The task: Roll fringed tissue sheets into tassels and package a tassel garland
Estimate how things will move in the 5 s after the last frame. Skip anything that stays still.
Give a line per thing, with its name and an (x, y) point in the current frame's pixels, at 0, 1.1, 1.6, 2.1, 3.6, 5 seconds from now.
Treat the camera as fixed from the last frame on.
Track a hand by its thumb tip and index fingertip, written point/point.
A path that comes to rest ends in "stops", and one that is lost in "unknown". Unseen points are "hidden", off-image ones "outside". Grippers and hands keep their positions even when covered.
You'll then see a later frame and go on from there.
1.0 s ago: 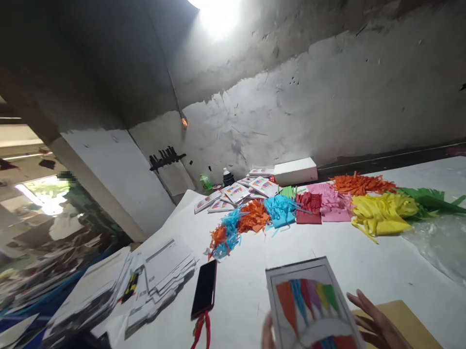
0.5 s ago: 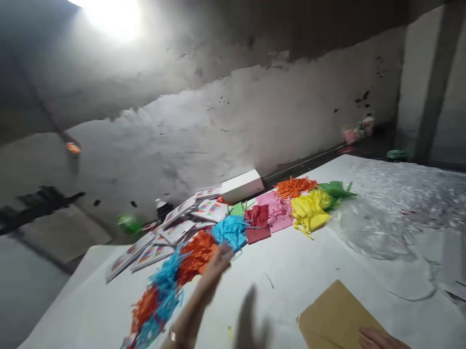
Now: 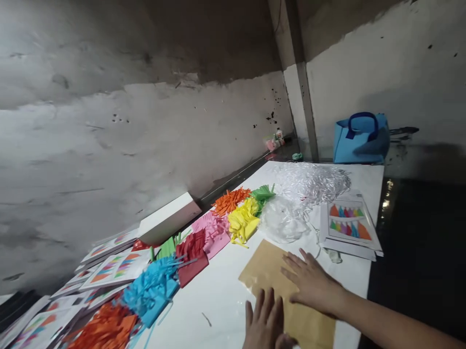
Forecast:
brown paper packet of clear bags: (284, 291) (300, 242) (292, 242) stops
stack of green fringed tissue sheets: (262, 196) (262, 196) (262, 196) (262, 196) (259, 317) (265, 332)
right hand: (289, 306)/(277, 273) (321, 280)/(306, 263) (240, 254)/(238, 247) (237, 245)/(237, 239) (228, 314)/(220, 324) (226, 298)/(216, 305)

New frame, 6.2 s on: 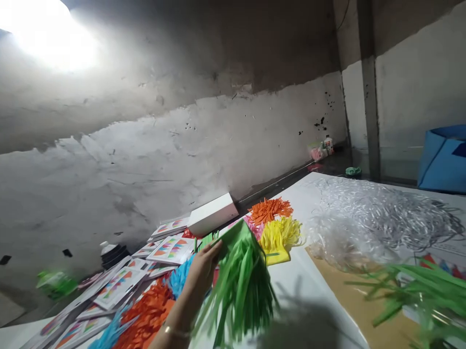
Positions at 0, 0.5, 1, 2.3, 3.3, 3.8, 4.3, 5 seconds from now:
stack of green fringed tissue sheets: (240, 271) (300, 217) stops
left hand: (222, 250)/(218, 250) (330, 277)/(312, 231) outside outside outside outside outside outside

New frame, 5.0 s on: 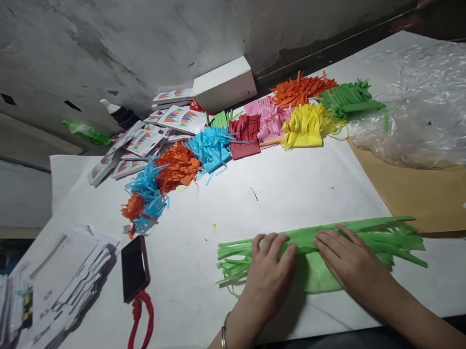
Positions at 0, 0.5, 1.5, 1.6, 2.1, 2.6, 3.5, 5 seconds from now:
green fringed tissue sheet: (306, 240) (309, 242) (307, 254) (307, 255) (311, 260) (313, 266) (308, 262) (308, 265)
left hand: (286, 253)/(293, 244) (286, 255)/(291, 256) (292, 268)/(300, 263) (292, 265)/(299, 261) (223, 267)/(228, 255) (305, 274)/(310, 273) (293, 258)/(291, 258) (300, 265)/(305, 271)
right hand: (328, 249)/(312, 242) (339, 245)/(323, 236) (326, 270)/(309, 260) (326, 274)/(308, 264) (334, 271)/(313, 263) (342, 281)/(317, 270) (328, 266)/(314, 263) (320, 268)/(312, 272)

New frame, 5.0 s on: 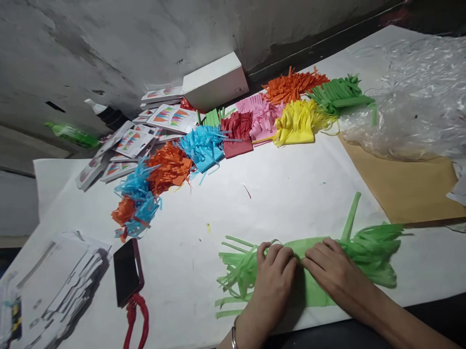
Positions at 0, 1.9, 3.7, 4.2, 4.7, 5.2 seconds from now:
green fringed tissue sheet: (301, 261) (345, 271) hidden hidden (381, 226) (313, 274)
left hand: (293, 261)/(298, 266) (324, 303)/(341, 283) (387, 137)/(382, 133) (382, 129)/(373, 133) (390, 217)/(364, 223) (312, 274)/(305, 275)

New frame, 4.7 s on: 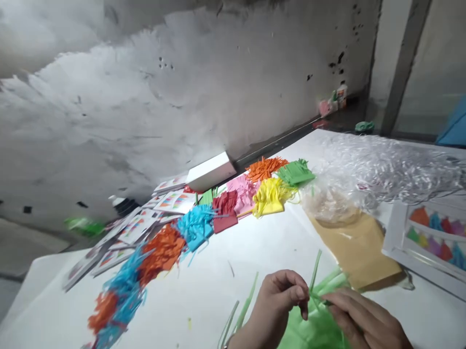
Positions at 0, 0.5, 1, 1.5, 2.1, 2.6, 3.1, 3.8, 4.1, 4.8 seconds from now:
green fringed tissue sheet: (317, 299) outside outside outside outside outside outside (166, 308) outside outside
green fringed tissue sheet: (309, 330) (309, 330) (309, 330) (309, 330) (309, 330) (309, 330) (309, 330) (309, 330) (309, 330) outside
left hand: (308, 289)/(305, 298) outside outside outside outside outside outside outside outside outside
right hand: (332, 312)/(322, 303) outside outside outside outside outside outside outside outside outside

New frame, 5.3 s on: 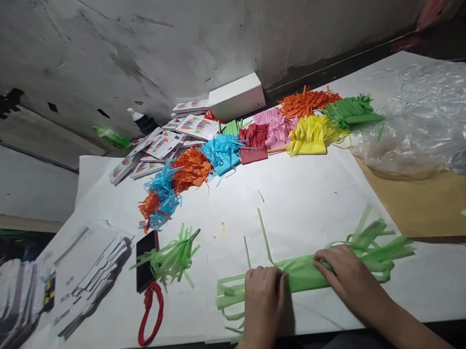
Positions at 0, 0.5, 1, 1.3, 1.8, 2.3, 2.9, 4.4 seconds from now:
left hand: (278, 275)/(283, 282) (281, 271)/(281, 276) (300, 294)/(312, 288) (300, 288)/(305, 288) (283, 285)/(291, 289) (279, 289)/(287, 291) (287, 276)/(285, 269) (296, 274)/(300, 283)
right hand: (319, 262)/(316, 264) (325, 283)/(307, 277) (326, 290)/(313, 284) (330, 294)/(319, 286) (317, 284)/(321, 280) (329, 264)/(329, 275) (323, 276)/(311, 282) (326, 273)/(317, 282)

